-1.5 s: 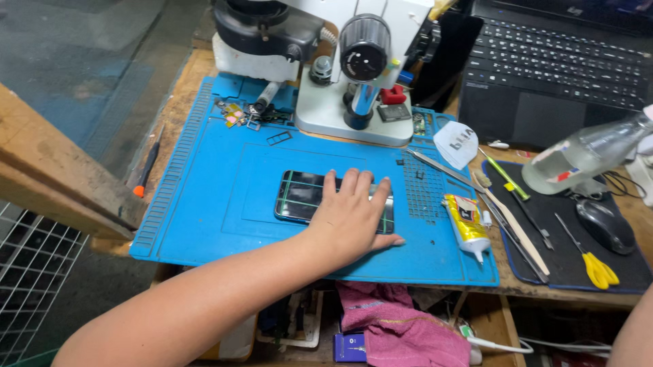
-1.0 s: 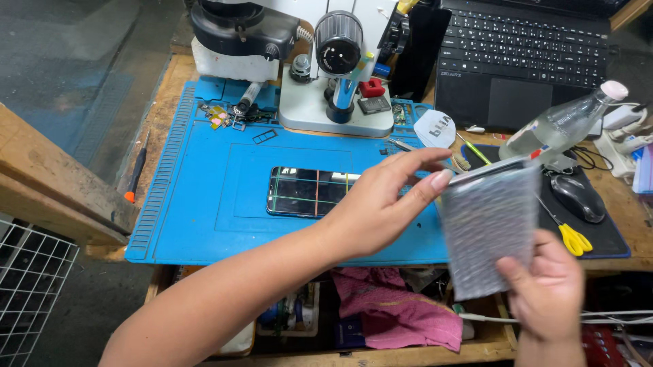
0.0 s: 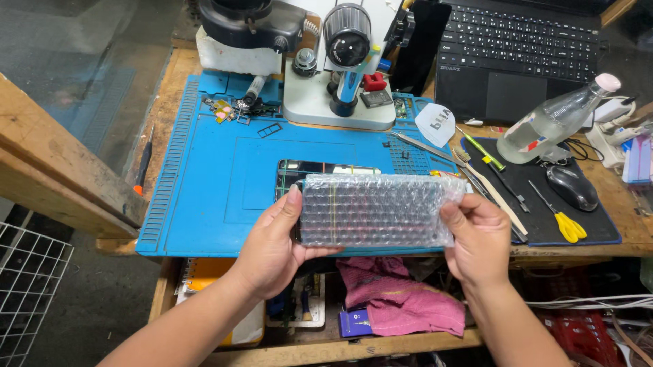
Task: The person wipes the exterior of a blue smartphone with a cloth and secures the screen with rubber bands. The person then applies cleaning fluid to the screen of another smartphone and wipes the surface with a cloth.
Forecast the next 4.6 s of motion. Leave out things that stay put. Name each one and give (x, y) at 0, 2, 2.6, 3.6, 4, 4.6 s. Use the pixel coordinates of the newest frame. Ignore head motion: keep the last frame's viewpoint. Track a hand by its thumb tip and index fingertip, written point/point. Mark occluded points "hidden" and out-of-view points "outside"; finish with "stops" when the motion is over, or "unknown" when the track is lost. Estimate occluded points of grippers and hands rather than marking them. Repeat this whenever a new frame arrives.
bubble wrap sleeve: (383, 211) hidden (579, 163) stops
black-screen smartphone with gray frame: (369, 212) (367, 215) (368, 257) (336, 230) (337, 230) (291, 199)
red rubber band: hidden (353, 239) (353, 239) (327, 208) (345, 200) (286, 179)
left hand: (294, 189)/(330, 192) (291, 205)/(321, 201) (355, 289)/(373, 277) (346, 260)/(353, 251) (346, 262)/(350, 253) (312, 222)/(327, 211)
right hand: (447, 208)/(446, 197) (545, 212)/(580, 184) (388, 224)/(381, 185) (360, 199)/(360, 161) (370, 182)/(367, 165) (389, 209)/(380, 213)

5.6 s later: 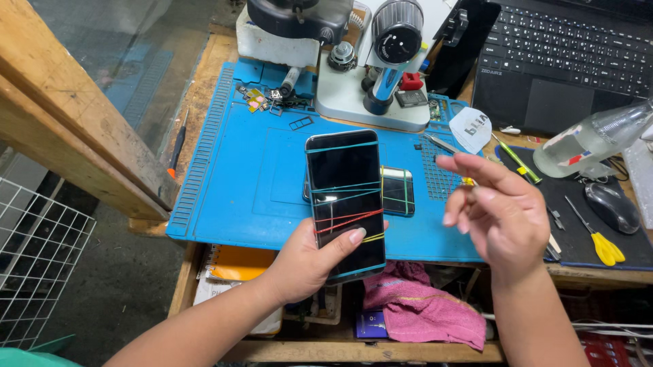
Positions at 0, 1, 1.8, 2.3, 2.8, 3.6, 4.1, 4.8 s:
black-screen smartphone with gray frame: (347, 206) (376, 248) (379, 252) (373, 257) (372, 264) (377, 265) (358, 238) (362, 239)
red rubber band: hidden (429, 186) (436, 198) hidden hidden hidden hidden (419, 195)
teal rubber band: (342, 147) (386, 201) (395, 203) (397, 204) (407, 214) (424, 185) (434, 169) hidden
teal rubber band: (346, 192) (346, 192) (346, 192) (346, 192) (346, 192) (346, 192) (346, 192) (364, 225)
left hand: (361, 233)/(379, 221) (382, 279)/(387, 266) (381, 289)/(396, 259) (363, 256)/(394, 251) (365, 259)/(396, 257) (363, 261)/(397, 272) (333, 227)/(388, 249) (338, 240)/(382, 243)
right hand: (482, 200)/(467, 174) (397, 208)/(404, 198) (405, 201)/(417, 202) (411, 209)/(412, 204) (424, 219)/(424, 227) (455, 165)/(464, 181) (455, 166)/(441, 156) (385, 224)/(385, 216)

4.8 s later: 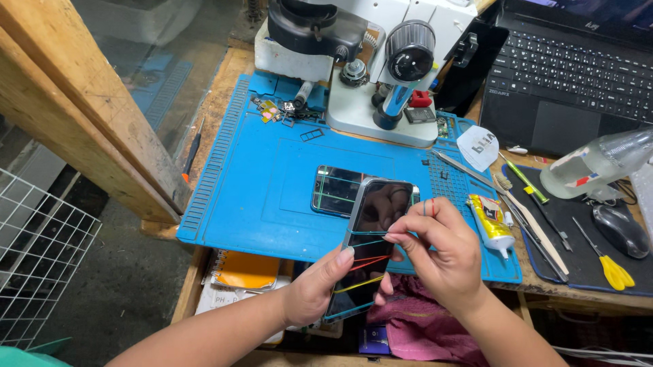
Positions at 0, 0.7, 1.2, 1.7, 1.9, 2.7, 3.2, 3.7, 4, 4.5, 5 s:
black-screen smartphone with gray frame: (369, 250) (368, 250) (377, 263) (382, 268) (388, 266) (390, 273) (384, 275) (368, 253) (364, 243) (361, 239) (361, 237)
red rubber band: (431, 208) (430, 222) (430, 234) (432, 214) (439, 211) hidden hidden hidden hidden hidden hidden
teal rubber band: hidden hidden hidden hidden hidden hidden hidden hidden (485, 149) (474, 66) (465, 68)
teal rubber band: (371, 236) (365, 235) (375, 245) (390, 242) (398, 240) (408, 251) (478, 181) (484, 162) (488, 152) (474, 70) (465, 72)
left hand: (346, 249)/(388, 255) (348, 243)/(391, 257) (365, 259)/(394, 250) (377, 273)/(398, 244) (383, 282)/(403, 243) (374, 267)/(406, 290) (369, 260)/(409, 286) (346, 235)/(399, 267) (337, 225)/(396, 254) (337, 220)/(393, 237) (337, 220)/(392, 238)
right hand: (393, 235)/(392, 228) (391, 240)/(398, 232) (392, 234)/(393, 224) (410, 236)/(405, 205) (421, 239)/(414, 208) (474, 194)/(471, 199) (481, 198)/(466, 198) (484, 185)/(501, 188) (488, 141)/(491, 140) (487, 53)/(488, 38) (475, 32)/(477, 24)

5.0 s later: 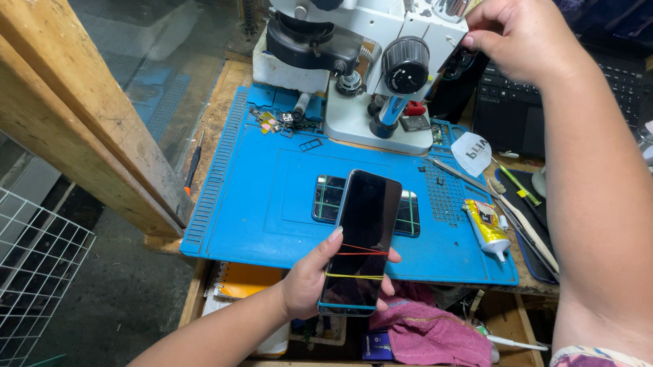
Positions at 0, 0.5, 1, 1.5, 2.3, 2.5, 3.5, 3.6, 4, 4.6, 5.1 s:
black-screen smartphone with gray frame: (360, 243) (361, 242) (361, 242) (357, 239) (370, 248) (369, 249) (384, 277) (386, 279) (400, 292) (399, 284) (388, 277)
teal rubber band: (458, 78) (448, 81) (434, 85) (434, 85) (434, 85) hidden hidden hidden hidden hidden hidden
teal rubber band: (458, 81) (448, 84) (435, 87) (435, 87) (435, 87) hidden hidden hidden hidden hidden hidden
red rubber band: (363, 251) (363, 251) (363, 251) (363, 251) (363, 260) (362, 262) (378, 302) (378, 303) (392, 301) (445, 244) (462, 155)
left hand: (337, 226)/(391, 243) (337, 223)/(391, 244) (337, 224)/(393, 253) (332, 222)/(390, 244) (334, 238)/(388, 244) (335, 244)/(385, 240) (376, 322)/(401, 262) (377, 327)/(403, 259) (380, 335)/(400, 266) (370, 332)/(410, 269) (370, 317)/(406, 289)
right hand: (467, 42)/(468, 34) (470, 57)/(463, 50) (475, 53)/(474, 38) (416, 139)/(450, 90) (368, 260)/(375, 251) (369, 261)/(373, 255) (397, 275)/(387, 245) (403, 276)/(392, 246) (443, 269)/(431, 251) (465, 227)/(456, 225) (477, 151)/(468, 141)

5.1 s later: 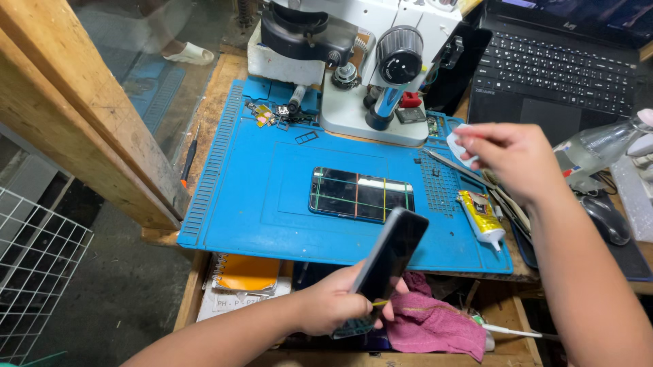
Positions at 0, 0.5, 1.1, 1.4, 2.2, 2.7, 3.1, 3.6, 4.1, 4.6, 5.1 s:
black-screen smartphone with gray frame: (384, 270) (368, 253) (367, 253) (368, 253) (368, 254) (369, 254) (370, 254) (369, 255) (364, 249) (324, 219) (321, 222)
red rubber band: (454, 148) (469, 71) (466, 74) (475, 69) (465, 58) (467, 41) (459, 59) (443, 64) (438, 72) stops
teal rubber band: (344, 308) (344, 308) (344, 308) (344, 308) (344, 308) (344, 308) (344, 308) (344, 308) (344, 308) (344, 308) (339, 275)
left hand: (367, 310)/(402, 282) (354, 287)/(392, 267) (354, 286)/(393, 267) (354, 286)/(392, 268) (354, 286)/(394, 269) (354, 287)/(393, 270) (356, 289)/(394, 271) (356, 290)/(393, 271) (353, 281)/(391, 265) (324, 224)/(358, 212) (324, 223)/(353, 213)
right hand: (469, 144)/(460, 135) (466, 72)/(465, 71) (465, 81)/(469, 64) (491, 56)/(479, 55) (476, 50)/(476, 48) (458, 65)/(472, 17) (444, 92)/(464, 5) (421, 99)/(450, 7) (457, 105)/(485, 63) (390, 268)/(377, 257) (358, 285)/(353, 275)

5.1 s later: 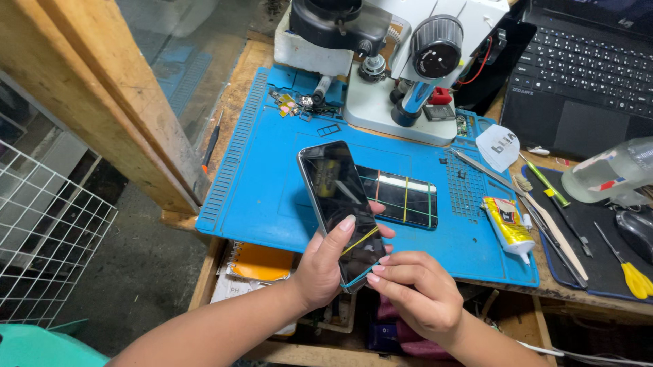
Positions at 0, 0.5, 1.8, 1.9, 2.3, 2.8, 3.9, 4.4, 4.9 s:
black-screen smartphone with gray frame: (343, 216) (348, 218) (324, 210) (324, 210) (324, 212) (327, 212) (333, 215) (348, 216) (356, 225)
teal rubber band: (362, 275) (366, 279) (382, 246) (385, 245) (442, 242) (513, 103) (459, 73) hidden hidden
yellow rubber band: (360, 241) (360, 241) (360, 241) (360, 241) (360, 241) (360, 241) (360, 241) (346, 249) (351, 259)
left hand: (346, 218)/(377, 209) (354, 225)/(382, 215) (328, 217)/(358, 196) (328, 217)/(357, 197) (328, 220)/(359, 199) (333, 223)/(363, 199) (337, 222)/(372, 206) (338, 213)/(379, 213) (342, 212)/(385, 221)
right hand: (377, 284)/(373, 274) (375, 286)/(380, 277) (429, 265)/(419, 253) (433, 270)/(431, 263) (461, 242)/(463, 231) (539, 78)/(533, 79) (428, 192)/(429, 181) (374, 243)/(376, 235) (376, 299)/(386, 265)

